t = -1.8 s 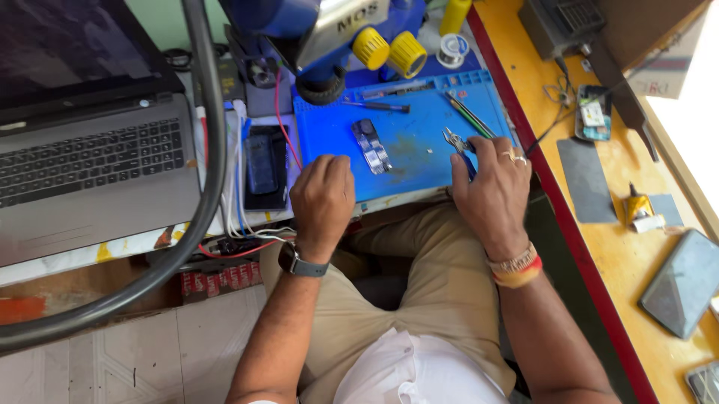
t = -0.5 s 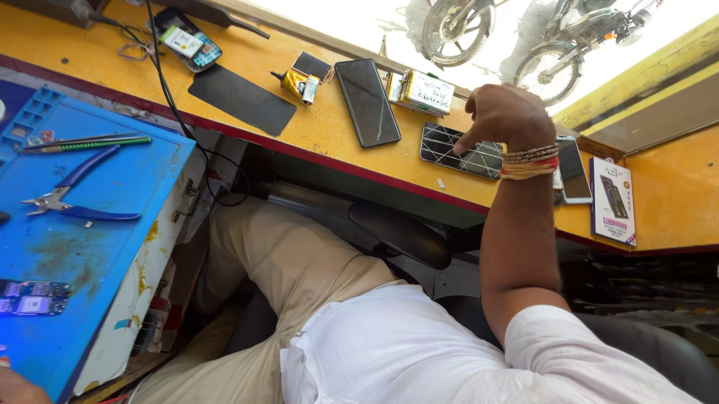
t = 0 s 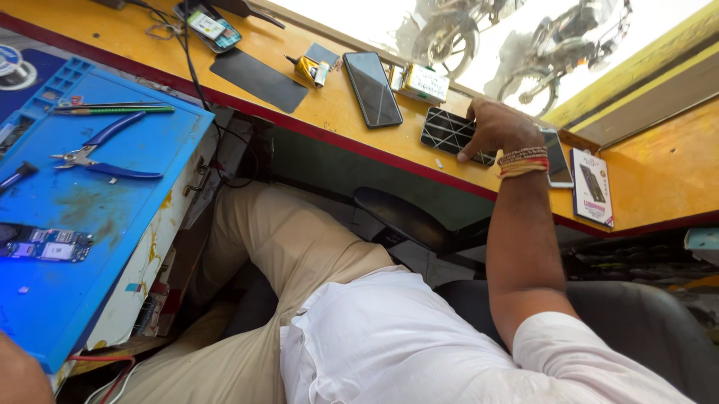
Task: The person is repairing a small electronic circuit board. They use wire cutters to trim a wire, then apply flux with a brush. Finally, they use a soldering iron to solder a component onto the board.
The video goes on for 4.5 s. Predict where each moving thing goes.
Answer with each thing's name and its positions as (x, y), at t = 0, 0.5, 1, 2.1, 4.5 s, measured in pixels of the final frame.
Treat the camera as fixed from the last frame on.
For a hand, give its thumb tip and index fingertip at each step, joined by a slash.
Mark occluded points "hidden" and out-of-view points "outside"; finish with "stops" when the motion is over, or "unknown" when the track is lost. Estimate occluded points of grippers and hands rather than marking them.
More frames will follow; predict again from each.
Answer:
black phone wrapped in rubber bands: (458, 136) (418, 98) (146, 308) (156, 343) hidden
left hand: (23, 305)/(23, 306) (166, 256)/(158, 254) (131, 314)/(152, 267) (118, 397)/(145, 297) (236, 331)/(222, 295)
right hand: (463, 161)/(472, 120) (431, 113)/(437, 91) (195, 314)/(177, 266) (226, 352)/(178, 288) outside

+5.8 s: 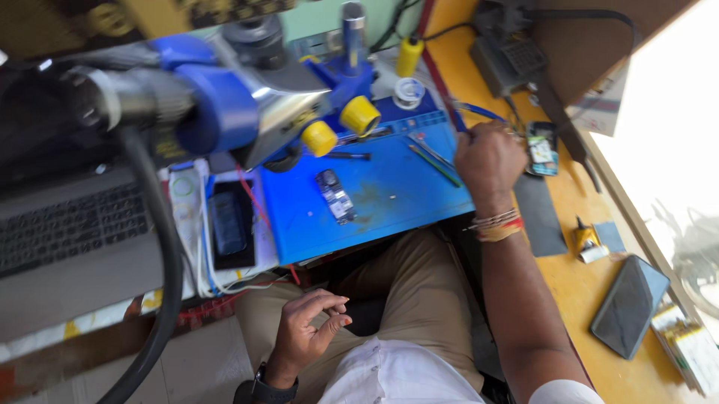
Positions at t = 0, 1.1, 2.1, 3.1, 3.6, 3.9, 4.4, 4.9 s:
tiny silver component: hidden hidden (302, 213) (328, 227) (334, 228) (336, 231) (338, 240) (344, 241)
left hand: (350, 318)/(344, 300) (314, 216)/(304, 193) (312, 218)/(304, 197) (327, 232)/(311, 212) (333, 235)/(317, 220) (334, 237)/(320, 221) (336, 241)/(324, 225) (341, 245)/(323, 226)
right hand: (461, 133)/(471, 132) (402, 193)/(399, 190) (343, 213)/(352, 169) (333, 232)/(338, 226) (342, 229)/(340, 227) (342, 228)/(346, 227) (341, 239)/(343, 235) (348, 242)/(350, 236)

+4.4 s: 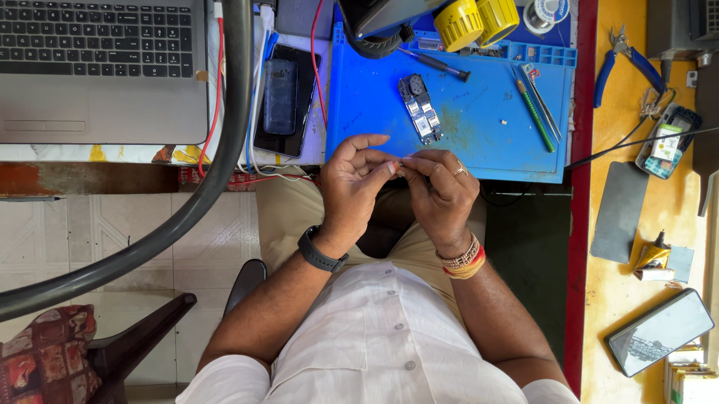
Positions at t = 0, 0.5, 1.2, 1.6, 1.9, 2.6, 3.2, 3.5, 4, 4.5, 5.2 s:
small phone circuit board: (420, 109) (420, 109) (420, 109) (420, 109) (420, 109) (429, 114) (429, 112) (431, 112) (434, 113) (420, 112) (402, 101)
tiny silver component: (400, 163) (405, 167) (451, 145) (460, 128) stops
left hand: (394, 163)/(387, 139) (398, 168)/(386, 141) (397, 159)/(392, 142) (374, 145)/(367, 136) (389, 148)/(383, 131) (422, 136)/(429, 76) (426, 145)/(430, 74) (425, 145)/(432, 74) (425, 146)/(436, 74) (418, 141)/(424, 71) (412, 151)/(414, 125)
right hand: (402, 162)/(408, 160) (407, 168)/(415, 163) (454, 145)/(460, 144) (483, 135)/(485, 126) (476, 141)/(481, 133) (459, 139)/(461, 136) (458, 140)/(460, 137) (458, 139)/(462, 138) (458, 139)/(460, 138) (468, 128)/(470, 125) (530, 120)/(541, 118)

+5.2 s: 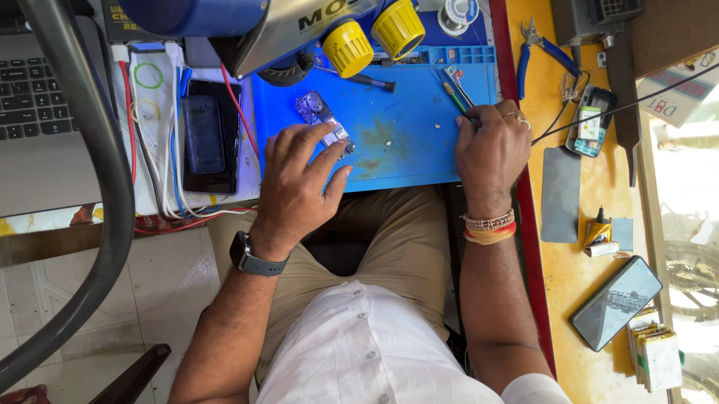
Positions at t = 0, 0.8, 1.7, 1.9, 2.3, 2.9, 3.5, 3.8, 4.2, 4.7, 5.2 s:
green-handled scalpel: (460, 104) (410, 165) (464, 219) (432, 192) (424, 188) stops
left hand: (347, 171)/(342, 146) (383, 166)/(386, 152) (388, 192)/(384, 173) (381, 182)/(382, 149) (384, 188)/(382, 149) stops
right hand: (461, 120)/(470, 116) (423, 179)/(421, 178) (437, 195)/(446, 197) (412, 174)/(426, 176) (407, 173)/(417, 172) stops

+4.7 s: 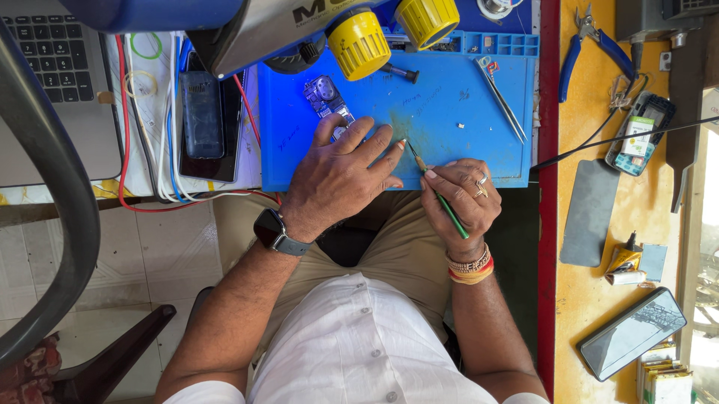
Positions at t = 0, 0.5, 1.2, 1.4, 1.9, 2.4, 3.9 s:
green-handled scalpel: (438, 192) (438, 191) (440, 192) (440, 191) (439, 191) (441, 191) (452, 196)
left hand: (397, 189)/(397, 149) (399, 188)/(398, 147) (398, 188)/(397, 148) (398, 188)/(397, 148) (399, 187)/(397, 146) (399, 187)/(396, 147) (406, 201)/(412, 151)
right hand: (423, 174)/(431, 176) (423, 174)/(430, 174) (424, 174)/(432, 174) (423, 173)/(431, 174) (424, 173)/(431, 176) (424, 174)/(432, 175) (438, 176)/(447, 179)

